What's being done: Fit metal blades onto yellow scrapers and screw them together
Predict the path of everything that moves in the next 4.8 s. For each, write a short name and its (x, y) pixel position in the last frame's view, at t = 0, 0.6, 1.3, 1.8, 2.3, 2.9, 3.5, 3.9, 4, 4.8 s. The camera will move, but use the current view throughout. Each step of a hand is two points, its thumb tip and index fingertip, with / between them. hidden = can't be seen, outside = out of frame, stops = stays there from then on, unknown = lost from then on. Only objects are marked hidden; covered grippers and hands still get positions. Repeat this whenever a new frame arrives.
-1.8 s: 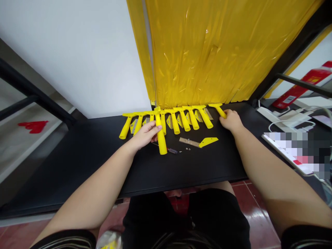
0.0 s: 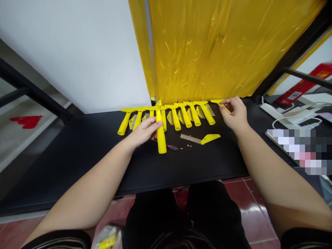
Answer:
metal blade: (191, 139) (191, 139) (191, 139) (191, 139) (189, 138) (186, 140) (188, 136) (191, 121) (188, 118) (189, 118)
left hand: (164, 123)/(160, 129) (164, 123)/(160, 130) (164, 126)/(158, 129) (165, 132)/(161, 127) (164, 134)/(163, 129) stops
right hand: (221, 107)/(219, 105) (224, 114)/(227, 110) (221, 111)/(223, 108) (195, 140)/(193, 136) (197, 144)/(194, 137) (195, 143)/(190, 139) (194, 138)/(190, 138) (192, 125)/(194, 123) (189, 122)/(192, 121) (188, 118)/(189, 117)

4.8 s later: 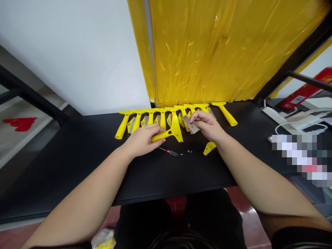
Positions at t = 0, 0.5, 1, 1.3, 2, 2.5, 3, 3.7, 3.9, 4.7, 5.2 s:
yellow scraper handle: (163, 135) (163, 136) (163, 136) (164, 137) (167, 140) (167, 142) stops
metal blade: (190, 124) (186, 125) (187, 127) (183, 129) (183, 134) (181, 135) (179, 136) (179, 139) (179, 139) (180, 139) (184, 144)
yellow triangular clamp plate: (210, 147) (210, 147) (210, 147) (210, 147) (210, 147) (210, 147) (206, 146) (199, 144) (200, 143) (197, 126) (189, 141)
left hand: (164, 140)/(164, 134) (165, 140)/(165, 134) (165, 140)/(165, 134) (166, 141)/(166, 135) (167, 144)/(175, 132) (167, 146)/(179, 134) (165, 145)/(176, 134) (165, 147)/(177, 137) (165, 147)/(178, 137) (165, 148)/(175, 134) (166, 148)/(172, 134)
right hand: (190, 123)/(191, 122) (184, 128)/(185, 119) (183, 128)/(186, 124) (180, 132)/(184, 126) (177, 137)/(181, 133) (184, 136)/(184, 131) (208, 146)/(206, 142) (204, 149)/(200, 141) (203, 147)/(204, 143) (197, 128)/(200, 122) (183, 134)/(190, 128)

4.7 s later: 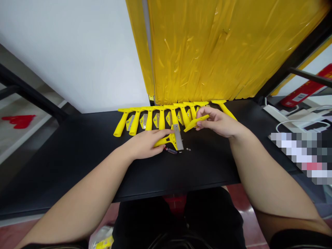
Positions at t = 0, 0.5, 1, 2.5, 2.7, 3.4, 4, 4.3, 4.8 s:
yellow scraper handle: (163, 141) (164, 141) (163, 140) (161, 134) stops
metal blade: (178, 137) (183, 142) (183, 143) hidden hidden (185, 152) (183, 151) stops
yellow triangular clamp plate: (196, 123) (187, 139) (190, 136) hidden hidden hidden hidden hidden hidden
left hand: (163, 146)/(173, 132) (164, 146)/(171, 132) (163, 145)/(169, 134) (161, 141)/(166, 129) stops
right hand: (196, 125)/(198, 120) (182, 132)/(189, 126) (184, 144)/(183, 138) (183, 150)/(179, 142) (182, 149)/(178, 142) (182, 148)/(179, 143) stops

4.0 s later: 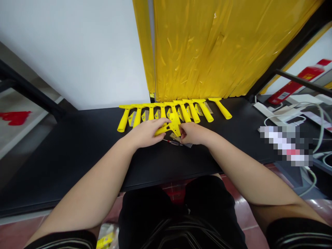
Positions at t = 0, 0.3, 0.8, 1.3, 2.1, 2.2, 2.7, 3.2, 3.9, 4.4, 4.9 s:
metal blade: (185, 143) (184, 143) (184, 143) (184, 143) (186, 136) (186, 128) (184, 116) (186, 115) (182, 126) (186, 118) (183, 122)
right hand: (184, 142)/(182, 137) (183, 142)/(182, 137) (183, 142)/(182, 137) (183, 142)/(181, 135) (182, 137)/(184, 132) (184, 132)/(187, 127) (182, 118)/(186, 117) (185, 118)/(186, 117) (179, 130)/(182, 127) (185, 120)/(184, 120) (184, 123)/(180, 125)

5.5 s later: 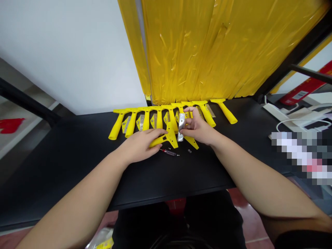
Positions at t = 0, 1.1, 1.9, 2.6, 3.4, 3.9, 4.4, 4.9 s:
metal blade: (181, 127) (184, 133) (175, 132) (177, 136) (177, 139) (177, 138) (177, 137) hidden
yellow triangular clamp plate: (191, 140) (191, 140) (191, 140) (191, 140) (189, 140) (190, 130) (187, 131) (175, 140)
left hand: (160, 144)/(166, 134) (161, 146)/(167, 135) (161, 144)/(166, 132) (162, 147)/(173, 137) (162, 148)/(174, 136) (162, 148)/(173, 136) (162, 147)/(171, 135) (162, 148)/(169, 138)
right hand: (180, 133)/(185, 116) (177, 124)/(183, 129) (180, 135)/(172, 136) (174, 138)/(176, 128) (187, 141)/(188, 136) (193, 136)/(195, 134) (185, 131)/(185, 128) (176, 138)/(178, 133)

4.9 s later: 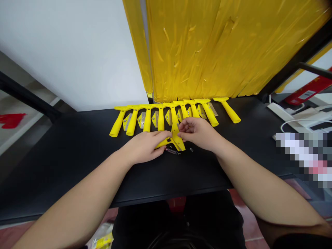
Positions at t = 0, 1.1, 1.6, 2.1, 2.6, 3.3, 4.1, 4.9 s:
yellow scraper handle: (164, 142) (165, 142) (166, 141) (166, 138) (166, 138) (166, 139) (169, 147) (170, 149)
metal blade: hidden (182, 136) (183, 136) (183, 135) (183, 135) (182, 137) (185, 148) (187, 150)
yellow triangular clamp plate: (177, 138) (177, 137) (179, 136) (179, 134) (179, 135) (178, 137) (181, 147) (182, 150)
left hand: (164, 146)/(171, 136) (165, 145)/(174, 138) (165, 143)/(176, 138) (166, 141)/(177, 134) (165, 140)/(176, 134) (164, 142)/(175, 136) (167, 148)/(180, 144) (168, 150)/(181, 147)
right hand: (178, 136)/(180, 131) (180, 132)/(182, 126) (178, 136)/(181, 135) (176, 135)/(181, 134) (188, 142)/(189, 141) (195, 148)/(194, 148) (182, 138)/(182, 138) (183, 142)/(181, 138)

